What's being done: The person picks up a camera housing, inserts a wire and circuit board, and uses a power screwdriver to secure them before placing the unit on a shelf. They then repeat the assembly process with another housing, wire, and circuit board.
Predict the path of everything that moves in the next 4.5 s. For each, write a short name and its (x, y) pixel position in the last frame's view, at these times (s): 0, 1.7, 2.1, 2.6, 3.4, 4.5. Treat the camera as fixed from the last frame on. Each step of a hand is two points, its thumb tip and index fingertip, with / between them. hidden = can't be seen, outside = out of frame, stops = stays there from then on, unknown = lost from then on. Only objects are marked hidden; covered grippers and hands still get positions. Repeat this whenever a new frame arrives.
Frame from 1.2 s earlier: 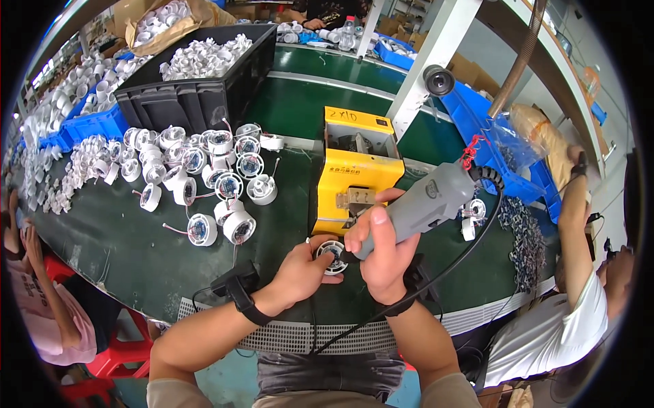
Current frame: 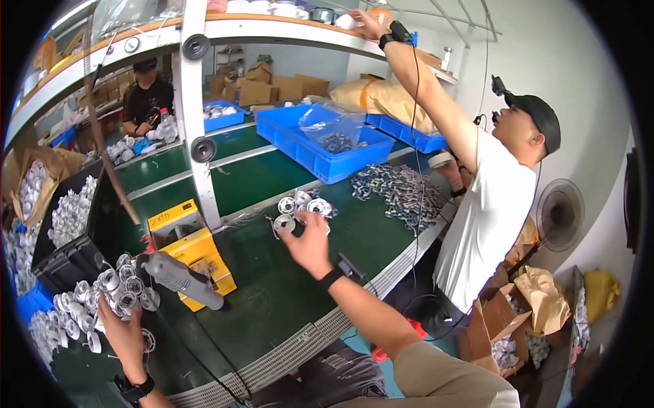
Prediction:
grey power screwdriver: (184, 280) (184, 280) (184, 280) (184, 280) (184, 280) (236, 210)
round white camera housing: (285, 224) (223, 329) (223, 325) (227, 325) (236, 327) (233, 319)
left hand: (128, 314)/(101, 293) (206, 314)/(226, 309) (207, 314)/(224, 308) (217, 324)/(224, 303) (234, 326)/(229, 303) (227, 318)/(229, 306)
right hand: (281, 234)/(293, 220) (238, 334)/(242, 331) (240, 320)/(238, 312) (235, 326)/(230, 319) (239, 318)/(233, 308) (203, 231)/(210, 214)

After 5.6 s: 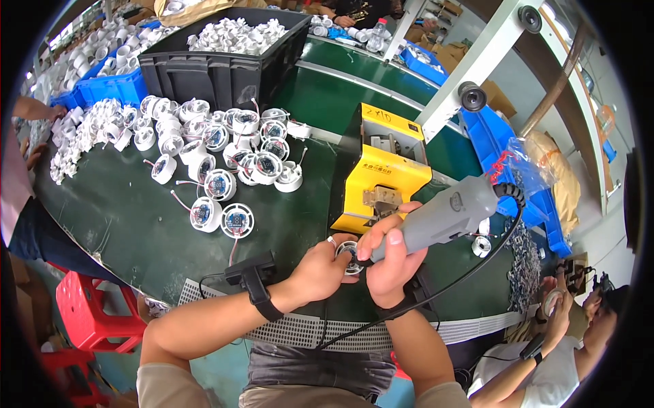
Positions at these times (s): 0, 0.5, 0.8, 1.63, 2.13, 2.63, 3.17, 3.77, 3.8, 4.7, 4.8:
grey power screwdriver: (441, 216) (344, 165) (344, 165) (344, 165) (344, 165) (344, 165) (344, 165) (344, 165) (344, 165) (348, 157) (446, 179)
round white camera housing: (349, 257) (257, 163) (271, 155) stops
round white camera housing: hidden hidden (452, 217) (353, 279) (352, 272) (350, 267) (356, 258) (359, 270) (359, 271) (340, 270) (341, 257)
left hand: (352, 251)/(356, 244) (254, 181)/(246, 148) (289, 253)/(292, 244) (351, 296)/(371, 261) (346, 283)/(368, 255) (347, 248)/(363, 250) (346, 249)/(363, 240) (354, 275)/(376, 246) (354, 275)/(376, 245) (344, 256)/(355, 245) (345, 254)/(354, 245)
right hand: (393, 231)/(400, 204) (442, 209)/(446, 198) (446, 224)/(451, 215) (378, 260)/(366, 255) (373, 276)/(364, 268) (366, 285)/(370, 284) (386, 266)/(395, 259) (368, 279)/(369, 267) (365, 280)/(370, 268) (321, 190)/(357, 150) (382, 189)/(409, 151)

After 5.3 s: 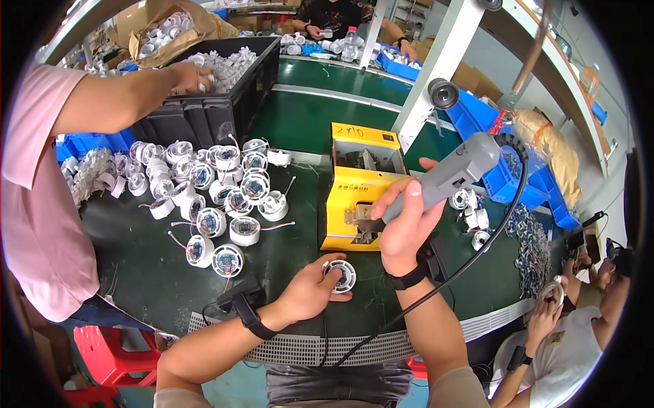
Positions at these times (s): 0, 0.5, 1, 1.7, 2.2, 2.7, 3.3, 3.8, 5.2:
grey power screwdriver: (450, 175) (449, 219) (420, 229) (320, 198) stops
round white camera housing: (339, 275) (339, 274) (338, 276) (242, 207) hidden hidden hidden hidden hidden
round white camera housing: (481, 241) (481, 241) (481, 241) (481, 241) (481, 241) (449, 279) (369, 297) (358, 291) (363, 284)
round white camera housing: hidden hidden hidden hidden (442, 229) (427, 265) stops
round white camera housing: hidden hidden hidden hidden (428, 210) (401, 236) stops
left hand: (341, 271)/(347, 260) (340, 269)/(347, 261) (339, 268)/(346, 262) (249, 219)/(238, 190) (295, 289)/(293, 282) (344, 330)/(349, 320) (362, 313)/(373, 271) (347, 294)/(363, 267) (353, 292)/(373, 258)
right hand: (418, 180)/(423, 160) (415, 227)/(412, 197) (383, 247)/(385, 212) (452, 198)/(457, 190) (427, 234)/(437, 215) (432, 285)/(446, 266) (410, 278)/(410, 254) (380, 283)/(372, 282) (369, 291)/(370, 279)

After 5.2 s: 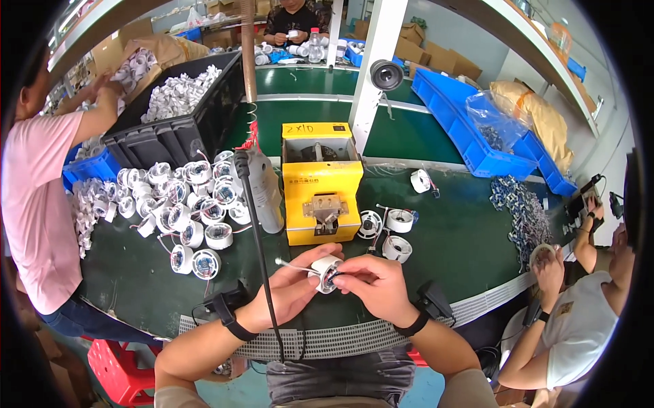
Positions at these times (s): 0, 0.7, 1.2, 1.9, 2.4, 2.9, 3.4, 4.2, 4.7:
grey power screwdriver: (264, 194) (264, 194) (385, 168) (385, 159) (371, 206) (352, 210) (354, 235) (261, 188) (261, 188)
round white camera housing: (326, 273) (304, 276) (287, 267) (282, 264) (275, 264) (273, 265) (232, 247) hidden hidden
round white camera housing: (396, 249) (396, 249) (396, 249) (396, 249) (396, 249) (396, 249) (396, 249) (337, 299) (319, 284)
left hand: (320, 283)/(336, 248) (323, 276)/(327, 251) (316, 265)/(324, 250) (317, 263)/(323, 249) (315, 260)/(322, 250) (316, 260)/(323, 250) (242, 243)/(239, 222) (335, 314)/(345, 276) (318, 303)/(328, 267)
right hand: (339, 281)/(338, 269) (334, 259)/(335, 237) (340, 187)/(363, 147) (360, 166)/(363, 150) (351, 219)/(355, 190) (332, 229)/(337, 202) (363, 276)/(364, 217) (353, 285)/(354, 279) (349, 282)/(342, 281)

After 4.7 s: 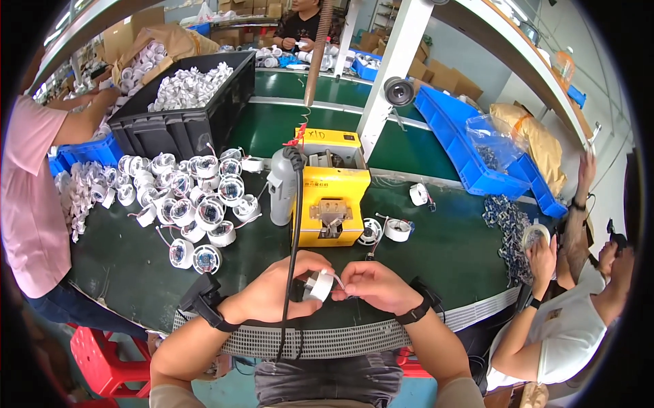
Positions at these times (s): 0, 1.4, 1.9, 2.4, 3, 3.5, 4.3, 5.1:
grey power screwdriver: (283, 186) (283, 186) (283, 186) (283, 186) (402, 167) (392, 170) (369, 217) (277, 188)
round white camera housing: (319, 286) (325, 277) (329, 281) (322, 277) (317, 274) (317, 273) (318, 273) (217, 210)
left hand: (318, 304)/(330, 270) (316, 264)/(331, 256) (324, 281)/(338, 258) (323, 278)/(329, 256) (316, 269)/(322, 259) (316, 268)/(322, 259) (316, 266)/(322, 260) (257, 246)/(249, 245)
right hand: (348, 285)/(341, 284) (342, 286)/(338, 278) (336, 287)/(338, 276) (324, 260)/(334, 235) (367, 174)/(382, 153) (360, 181)/(373, 164) (336, 239)/(348, 211) (368, 238)/(374, 220)

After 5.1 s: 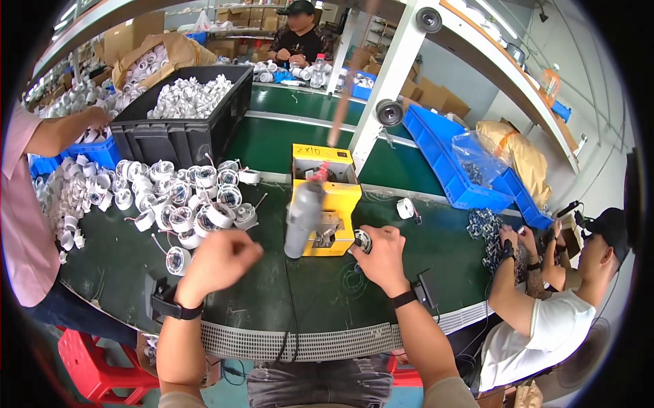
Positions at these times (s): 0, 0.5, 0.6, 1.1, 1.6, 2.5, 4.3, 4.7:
grey power screwdriver: (304, 217) (304, 217) (304, 217) (304, 217) (304, 217) (304, 217) (409, 185) (405, 184)
round white camera housing: (362, 242) (325, 302) (316, 298) (311, 276) (306, 280) (311, 272) (312, 282) (312, 282)
left hand: (255, 252)/(246, 251) (324, 300)/(328, 277) (316, 288)/(325, 275) (304, 271)/(312, 255) (295, 257)/(311, 259) (301, 272)/(313, 258) (311, 280)/(313, 270) (311, 280)/(316, 269)
right hand: (358, 247)/(364, 230) (332, 298)/(333, 285) (320, 294)/(320, 276) (333, 271)/(321, 274) (330, 289)/(334, 288) (335, 285)/(326, 280) (357, 192)/(375, 172) (355, 192)/(371, 174)

